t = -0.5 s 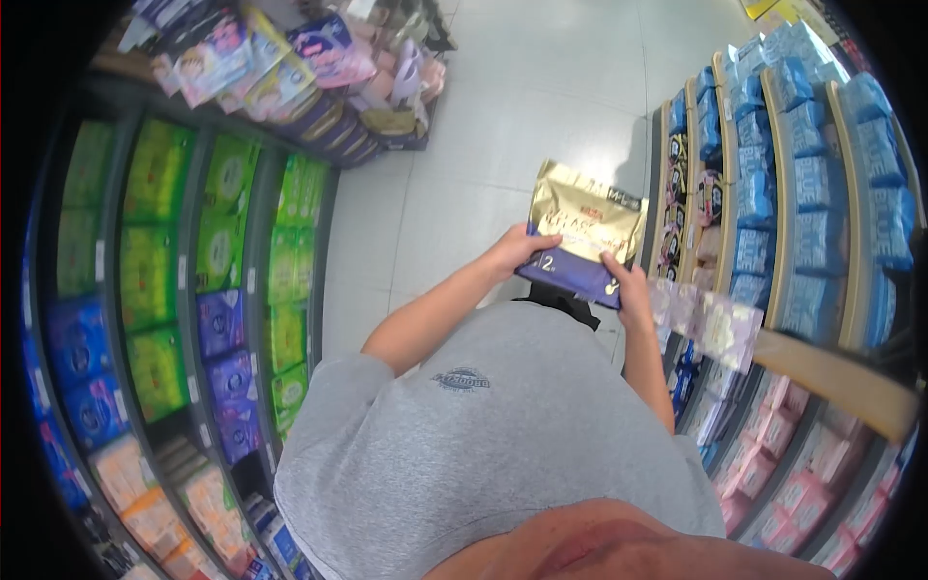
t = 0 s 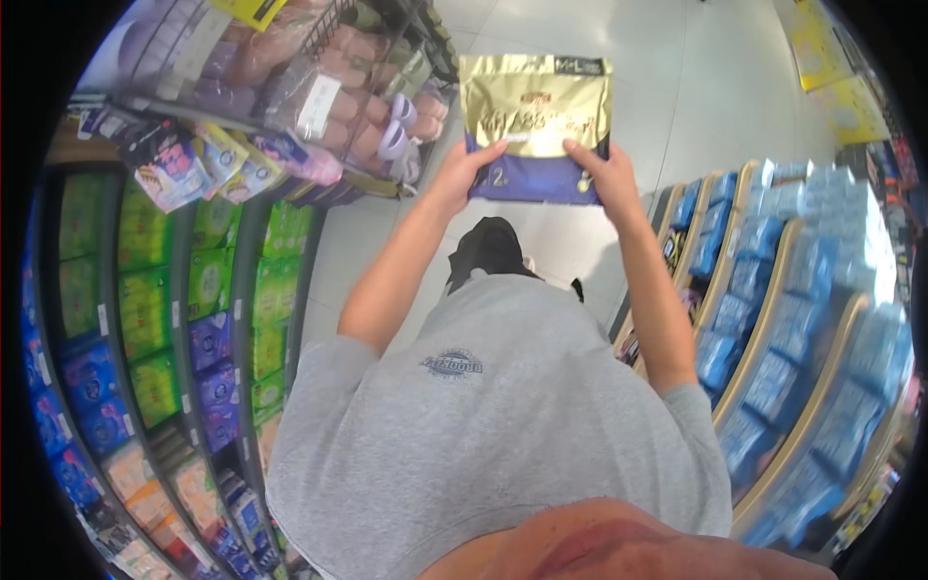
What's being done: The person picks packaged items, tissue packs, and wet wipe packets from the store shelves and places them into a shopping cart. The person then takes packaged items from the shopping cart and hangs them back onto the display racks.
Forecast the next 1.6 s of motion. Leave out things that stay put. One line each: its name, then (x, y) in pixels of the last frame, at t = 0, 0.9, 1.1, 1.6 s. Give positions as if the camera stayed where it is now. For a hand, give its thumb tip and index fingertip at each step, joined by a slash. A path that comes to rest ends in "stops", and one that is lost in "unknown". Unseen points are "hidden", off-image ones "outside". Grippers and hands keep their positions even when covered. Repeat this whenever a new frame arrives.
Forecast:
gold and purple foil package: (536, 129) outside outside outside
left hand: (502, 147)/(508, 144) outside outside outside
right hand: (569, 148)/(570, 148) outside outside outside

